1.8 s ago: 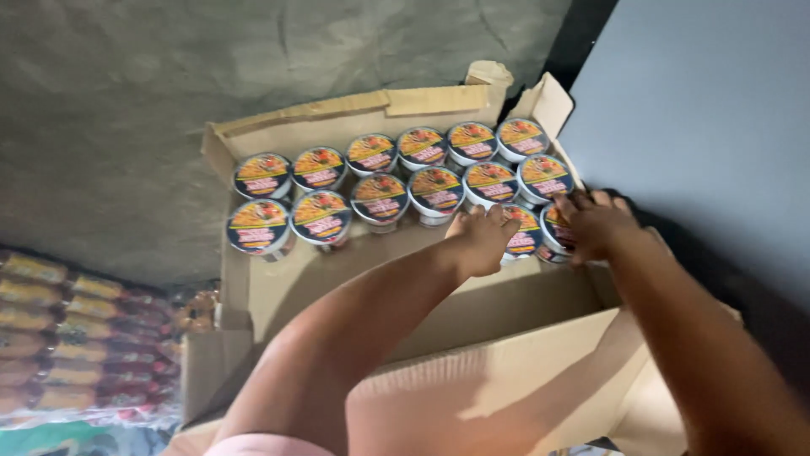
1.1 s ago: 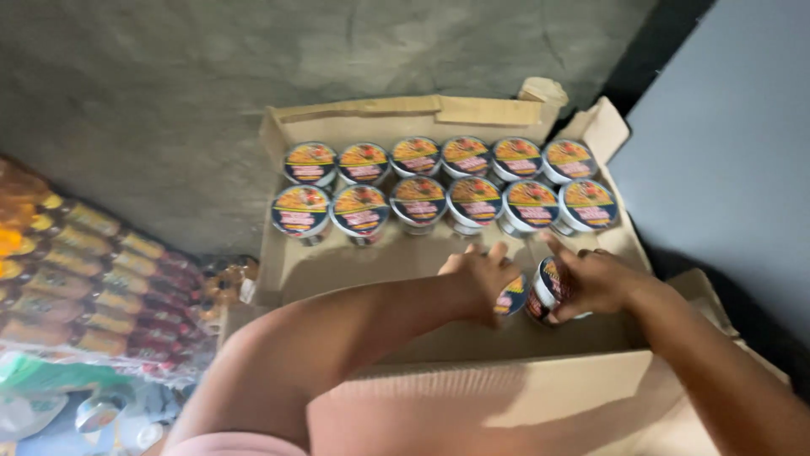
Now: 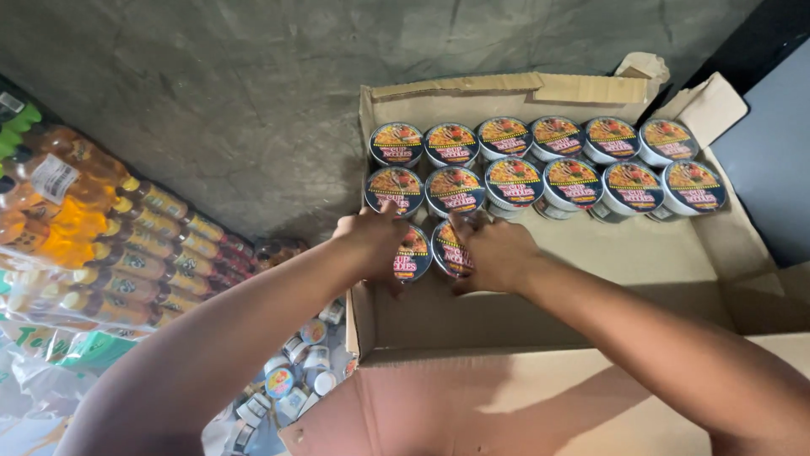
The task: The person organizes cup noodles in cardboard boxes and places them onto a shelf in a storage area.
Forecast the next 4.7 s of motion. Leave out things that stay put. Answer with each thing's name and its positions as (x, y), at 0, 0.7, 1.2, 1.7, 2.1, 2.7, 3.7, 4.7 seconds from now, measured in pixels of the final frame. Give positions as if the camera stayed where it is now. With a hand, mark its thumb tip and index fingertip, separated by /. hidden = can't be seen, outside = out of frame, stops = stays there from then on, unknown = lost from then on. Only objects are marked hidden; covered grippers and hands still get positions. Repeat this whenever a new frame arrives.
left hand: (398, 302)/(399, 237) (394, 290)/(404, 230) (403, 263)/(392, 223) (329, 276)/(324, 263) outside outside outside outside
right hand: (455, 295)/(456, 210) (460, 280)/(458, 252) (476, 275)/(467, 241) (339, 275)/(308, 249) outside outside outside outside

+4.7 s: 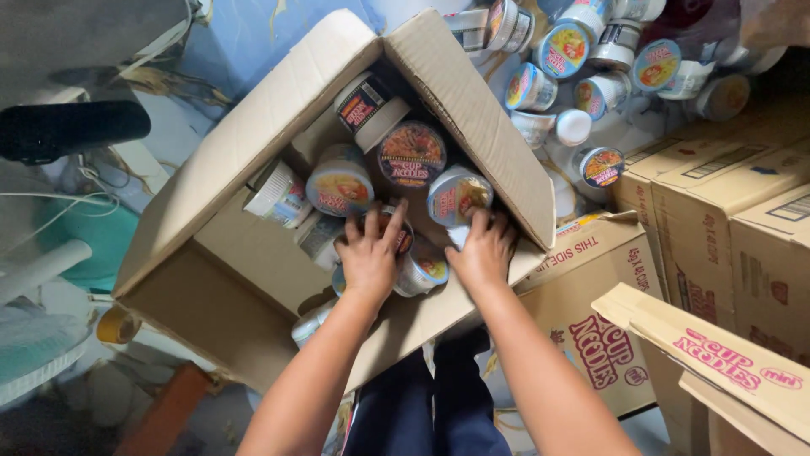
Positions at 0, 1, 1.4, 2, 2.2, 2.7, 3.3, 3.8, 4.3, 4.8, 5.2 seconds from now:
black-lidded noodle cup: (370, 110) (370, 110) (370, 110) (370, 110) (370, 110) (370, 110) (370, 110) (370, 110) (370, 110) (370, 110) (348, 178)
black-lidded noodle cup: (411, 155) (411, 155) (411, 155) (411, 155) (411, 155) (411, 155) (411, 155) (411, 155) (411, 155) (391, 204) (404, 217)
right hand: (447, 250)/(473, 212) outside unknown

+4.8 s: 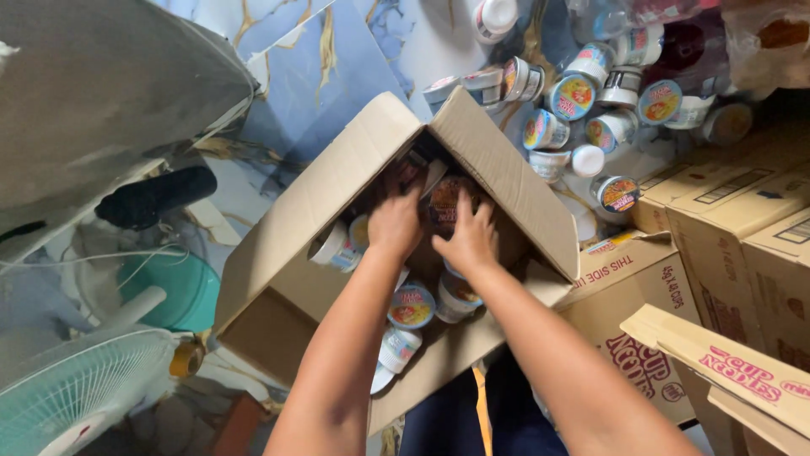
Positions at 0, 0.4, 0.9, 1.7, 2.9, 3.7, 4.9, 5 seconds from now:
black-lidded noodle cup: (415, 172) (424, 181) (406, 281) hidden hidden hidden hidden hidden
black-lidded noodle cup: (449, 203) (458, 214) (472, 270) hidden hidden hidden outside outside
left hand: (419, 219)/(425, 174) (434, 223)/(417, 183) (421, 277)/(378, 258) unknown
right hand: (434, 240)/(465, 188) (441, 240)/(467, 201) (454, 293)/(480, 249) unknown

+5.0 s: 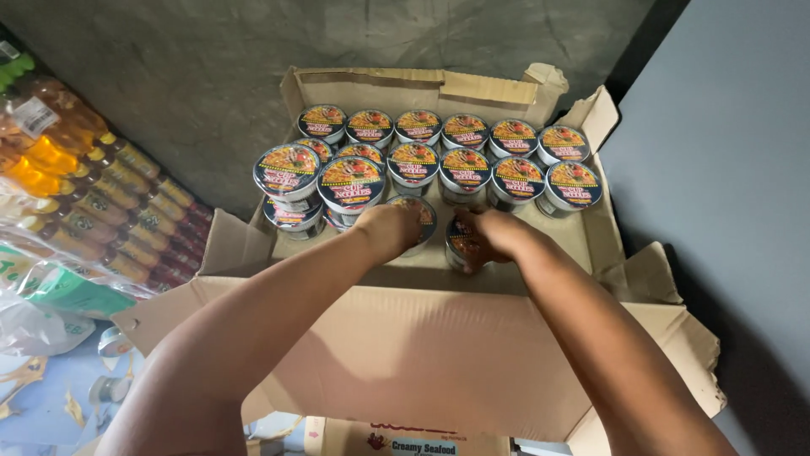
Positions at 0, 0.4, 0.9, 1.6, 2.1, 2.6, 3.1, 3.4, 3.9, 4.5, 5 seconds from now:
black-lidded noodle cup: (413, 222) (414, 222) (410, 210) (411, 204) (410, 203) (415, 198) (406, 204) stops
black-lidded noodle cup: (467, 242) (463, 238) (464, 227) (466, 220) (461, 218) stops
black-lidded noodle cup: (287, 176) (287, 176) (287, 176) (287, 176) (287, 176) (287, 176) (280, 172) (280, 171) (319, 160) (543, 215) (548, 217)
black-lidded noodle cup: (351, 186) (351, 186) (351, 186) (351, 186) (351, 186) (351, 186) (351, 186) (340, 180) (395, 170) (584, 218) (576, 225)
left hand: (406, 236)/(410, 228) (403, 236)/(404, 234) (405, 229)/(404, 231) (411, 230)/(414, 225) (410, 229)/(413, 223) (416, 224)/(417, 222) (302, 203)/(268, 156) (309, 199)/(275, 167) (346, 190)/(314, 157) (549, 245)/(528, 196) (562, 249)/(525, 195)
right hand: (473, 272)/(452, 210) (462, 250)/(443, 222) (471, 205)/(474, 200) (461, 244)/(469, 209) (463, 244)/(474, 213) (444, 243)/(470, 206) (370, 218)/(378, 154) (328, 219)/(335, 162) (382, 206)/(389, 151) (574, 246)/(597, 181) (594, 210)/(590, 202)

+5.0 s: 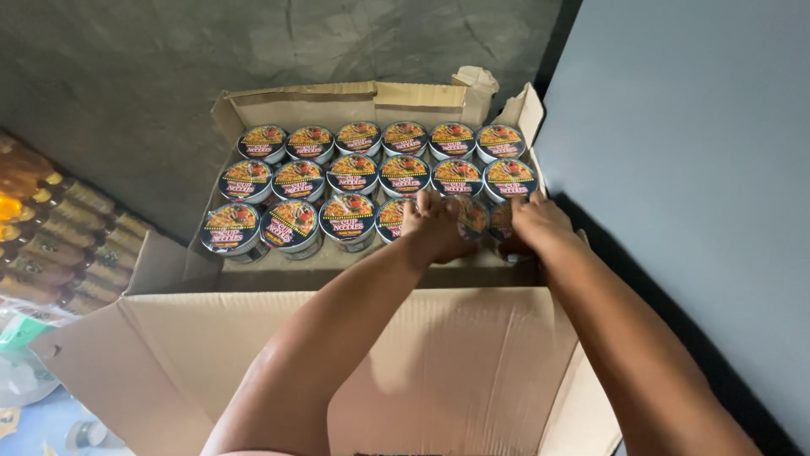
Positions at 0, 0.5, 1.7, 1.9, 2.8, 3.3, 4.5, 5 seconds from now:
left hand: (483, 251)/(447, 202) (482, 249)/(446, 204) (456, 237)/(460, 222) (417, 253)/(418, 241) (141, 299)/(139, 263) outside outside outside
right hand: (521, 210)/(520, 202) (525, 216)/(526, 212) (497, 259)/(507, 217) (482, 244)/(470, 200) (172, 245)/(155, 212) outside outside outside

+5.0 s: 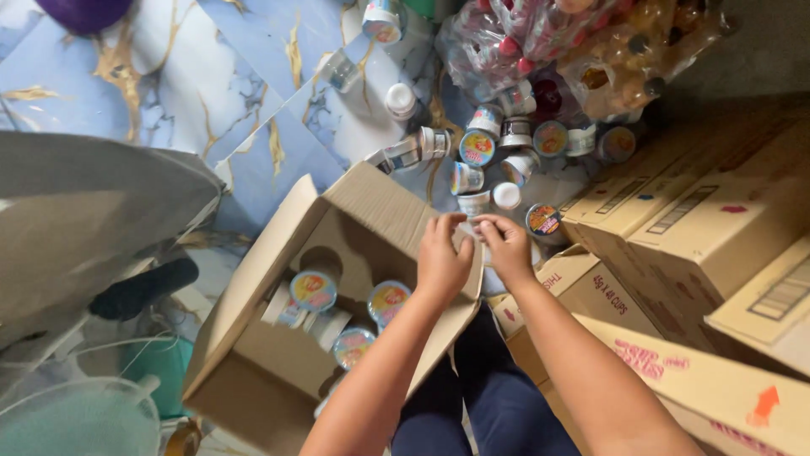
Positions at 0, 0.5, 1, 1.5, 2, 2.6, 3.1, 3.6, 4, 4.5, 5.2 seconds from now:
blue-lidded white noodle cup: (473, 203) (473, 203) (473, 203) (455, 168) (491, 168) (427, 233) (343, 245) (350, 202) (340, 176) (300, 195) hidden
blue-lidded white noodle cup: (506, 196) (506, 196) (506, 196) (479, 168) (526, 175) (496, 218) (383, 244) (378, 207) (352, 199) (352, 199) hidden
left hand: (468, 238)/(462, 219) (465, 207)/(458, 195) (456, 202)/(438, 181) (462, 195)/(446, 181) (507, 193)/(485, 179) (454, 248)/(422, 219) (366, 263)/(338, 245) (356, 226)/(339, 206) (350, 213)/(335, 187) (427, 197)/(428, 176) (401, 141)/(405, 120)
right hand: (483, 224)/(475, 220) (489, 225)/(498, 207) (466, 209)/(474, 179) (464, 202)/(478, 175) (516, 199)/(547, 179) (484, 232)/(542, 202) (404, 260)/(402, 226) (385, 233)/(381, 224) (363, 240)/(361, 229) (441, 186)/(439, 180) (444, 180)/(476, 154)

